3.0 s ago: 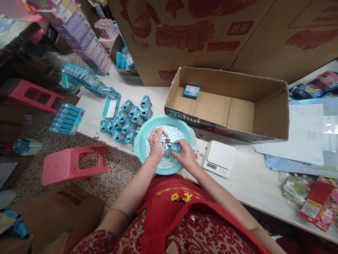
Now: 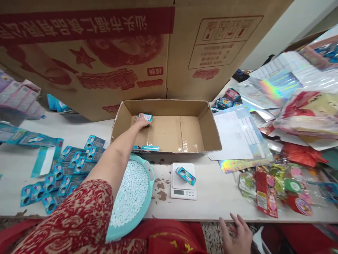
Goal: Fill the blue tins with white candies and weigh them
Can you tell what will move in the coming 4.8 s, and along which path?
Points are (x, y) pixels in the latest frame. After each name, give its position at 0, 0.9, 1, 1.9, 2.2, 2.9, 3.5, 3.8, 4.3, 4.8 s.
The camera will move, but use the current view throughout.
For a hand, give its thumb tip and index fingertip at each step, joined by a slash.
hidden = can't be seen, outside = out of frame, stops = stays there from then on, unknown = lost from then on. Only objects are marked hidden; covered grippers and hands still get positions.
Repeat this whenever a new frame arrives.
blue candy tin: (146, 119) (150, 210) (151, 213) (126, 212) (118, 211) (120, 207) (121, 206) (123, 207) (127, 209) (129, 205)
left hand: (154, 125)/(145, 115) (142, 181)/(141, 175) (148, 197)/(144, 185) (108, 183)/(114, 187) (100, 187)/(107, 190) (106, 186)/(112, 189) (107, 188)/(114, 192) (109, 189)/(116, 195) (116, 190)/(114, 190) (131, 190)/(130, 192)
right hand: (220, 218)/(227, 213) (157, 209)/(163, 196) (155, 211)/(162, 197) (130, 208)/(141, 192) (123, 208)/(130, 195) (124, 206)/(127, 196) (125, 206)/(126, 197) (125, 205)/(127, 196) (129, 209)/(135, 196) (132, 205)/(137, 194)

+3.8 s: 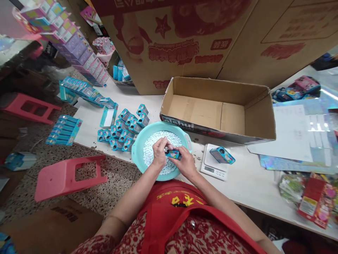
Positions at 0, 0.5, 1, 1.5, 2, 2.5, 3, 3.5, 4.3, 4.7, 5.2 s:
blue candy tin: (222, 155) (222, 155) (222, 155) (222, 155) (222, 155) (222, 155) (222, 155) (222, 155) (222, 155) (222, 155) (195, 151)
blue candy tin: (173, 154) (180, 153) (180, 152) (171, 156) (169, 153) (170, 152) (171, 152) (181, 160) (202, 167) (204, 172) (204, 172)
left hand: (167, 136)/(169, 144) (160, 145)/(158, 146) (171, 150)/(169, 151) (158, 138)/(157, 139) (161, 135)/(157, 136) (159, 132)/(160, 141) (161, 133)/(162, 142) (160, 136)/(158, 143) (164, 139)/(163, 144) (160, 140)/(161, 144) (164, 128)/(164, 140)
right hand: (170, 156)/(172, 150) (177, 156)/(181, 150) (178, 155)/(182, 150) (168, 158)/(169, 152) (168, 157)/(169, 151) (170, 156)/(170, 151) (170, 157)/(170, 150) (176, 165)/(180, 157) (197, 170)/(201, 166) (216, 164)/(227, 159) (193, 153)/(197, 147)

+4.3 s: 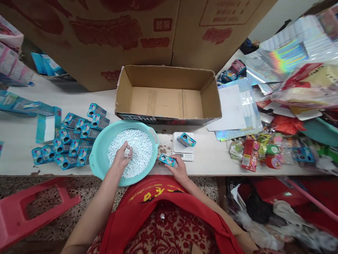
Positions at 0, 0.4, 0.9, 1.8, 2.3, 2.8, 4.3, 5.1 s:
blue candy tin: (186, 140) (186, 140) (158, 146) (142, 153) (180, 143) (189, 141) (190, 142) (161, 151)
left hand: (129, 141)/(128, 147) (125, 143)/(125, 148) (117, 132)/(122, 145) (117, 133)/(125, 146) (132, 149)/(129, 147) (134, 152)/(134, 151) (136, 162)/(137, 161) (131, 153)/(130, 157)
right hand: (166, 163)/(170, 158) (181, 153)/(190, 146) (155, 151)/(159, 143) (138, 158)/(140, 150) (176, 146)/(182, 142) (196, 146)/(200, 141) (196, 148)/(197, 144) (158, 156)/(162, 148)

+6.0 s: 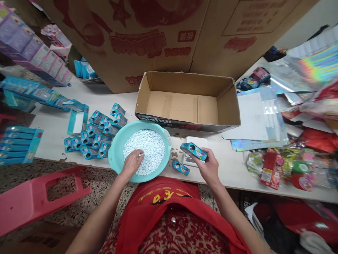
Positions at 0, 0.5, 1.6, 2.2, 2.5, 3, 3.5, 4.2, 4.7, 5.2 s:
blue candy tin: (194, 151) (201, 149) (201, 149) (202, 150) (186, 145) (119, 111) (128, 112) stops
left hand: (143, 154)/(144, 154) (148, 160)/(149, 160) (149, 160)/(149, 160) (150, 159)/(151, 159) (159, 155)/(158, 143) (118, 113)/(112, 107) (128, 113)/(126, 110) (137, 144)/(137, 146) (122, 114)/(126, 113) (127, 127)/(131, 126)
right hand: (192, 155)/(197, 150) (212, 152)/(212, 148) (217, 157)/(211, 155) (200, 153)/(207, 149) (183, 151)/(187, 144) (182, 159)/(184, 152) (179, 172)/(181, 164) (178, 171)/(179, 165) (178, 171)/(179, 165) (178, 169)/(182, 166)

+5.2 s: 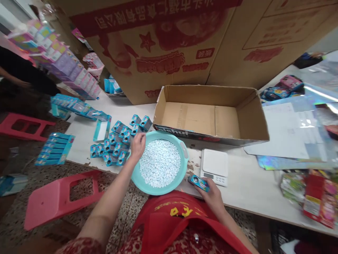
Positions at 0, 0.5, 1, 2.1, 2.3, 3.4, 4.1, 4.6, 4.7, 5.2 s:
blue candy tin: (199, 183) (223, 159) (224, 159) (196, 166) (179, 168) (225, 163) (223, 162) (224, 164) (224, 163) (206, 164)
left hand: (146, 137)/(148, 135) (170, 171)/(169, 170) (157, 151)/(158, 156) (158, 144)/(159, 155) (164, 147)/(164, 158) (163, 163)/(162, 159) (165, 162)/(164, 159) (166, 172)/(167, 169) (166, 174)/(167, 172) (159, 159)/(158, 163)
right hand: (197, 185)/(200, 181) (221, 160)/(229, 157) (245, 177)/(245, 175) (195, 171)/(199, 163) (176, 174)/(179, 165) (224, 165)/(230, 162) (244, 178)/(246, 177) (227, 173)/(237, 167) (223, 171)/(234, 163) (204, 169)/(209, 161)

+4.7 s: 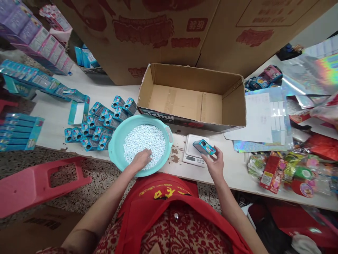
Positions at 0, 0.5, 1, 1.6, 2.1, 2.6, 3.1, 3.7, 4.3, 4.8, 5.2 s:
blue candy tin: (204, 147) (188, 147) (157, 153) (185, 154) (204, 148) (203, 147) (203, 147) (203, 147) (202, 148) (177, 151) (160, 152)
left hand: (150, 158)/(151, 157) (141, 143)/(141, 148) (141, 134)/(145, 146) (141, 139)/(141, 143) (143, 146)/(142, 149) (146, 152)/(146, 156) (147, 152)/(147, 156) (147, 153)/(147, 156) (146, 166)/(148, 165) (146, 150)/(145, 152) (148, 150)/(155, 151)
right hand: (203, 153)/(212, 147) (184, 152)/(190, 145) (154, 157)/(156, 149) (183, 157)/(187, 150) (203, 149)/(208, 146) (221, 156)/(219, 152) (220, 156)/(216, 154) (219, 155)/(213, 154) (201, 150)/(207, 145) (173, 155)/(178, 147) (154, 156)/(158, 148)

